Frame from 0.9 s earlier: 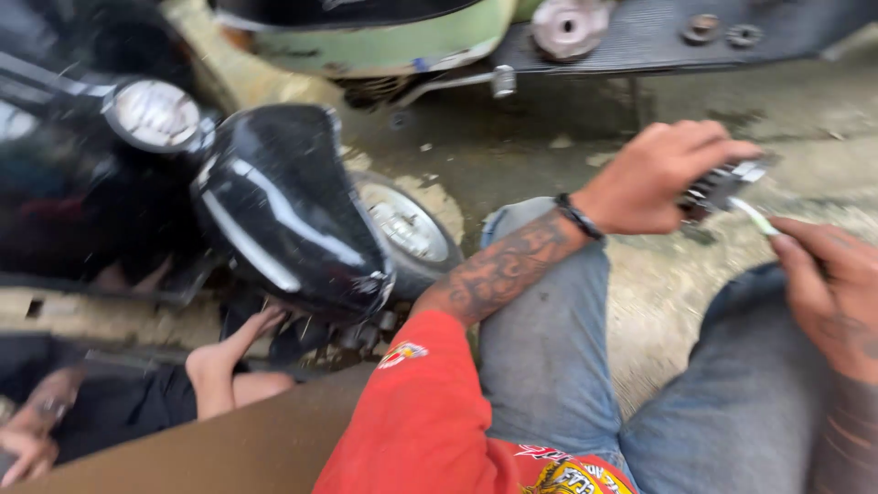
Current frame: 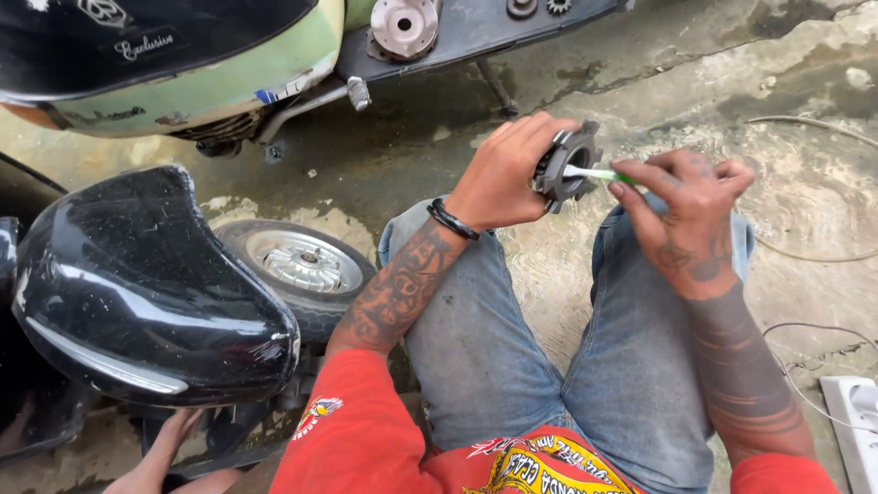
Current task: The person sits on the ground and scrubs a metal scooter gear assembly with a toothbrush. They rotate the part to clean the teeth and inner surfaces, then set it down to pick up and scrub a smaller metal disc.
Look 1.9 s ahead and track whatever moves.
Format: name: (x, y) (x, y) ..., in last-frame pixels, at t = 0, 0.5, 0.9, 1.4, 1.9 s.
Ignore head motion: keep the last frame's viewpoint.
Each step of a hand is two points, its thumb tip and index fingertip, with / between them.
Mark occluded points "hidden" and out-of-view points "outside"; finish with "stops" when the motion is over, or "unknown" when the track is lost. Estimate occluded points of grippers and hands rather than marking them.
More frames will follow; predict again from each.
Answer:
green and white toothbrush: (620, 177) (640, 174) (628, 195) (646, 167) (674, 177)
right hand: (612, 184)/(611, 160) (628, 162)/(616, 155) (612, 201)/(624, 172) (649, 171)/(651, 158) (674, 180)/(662, 182)

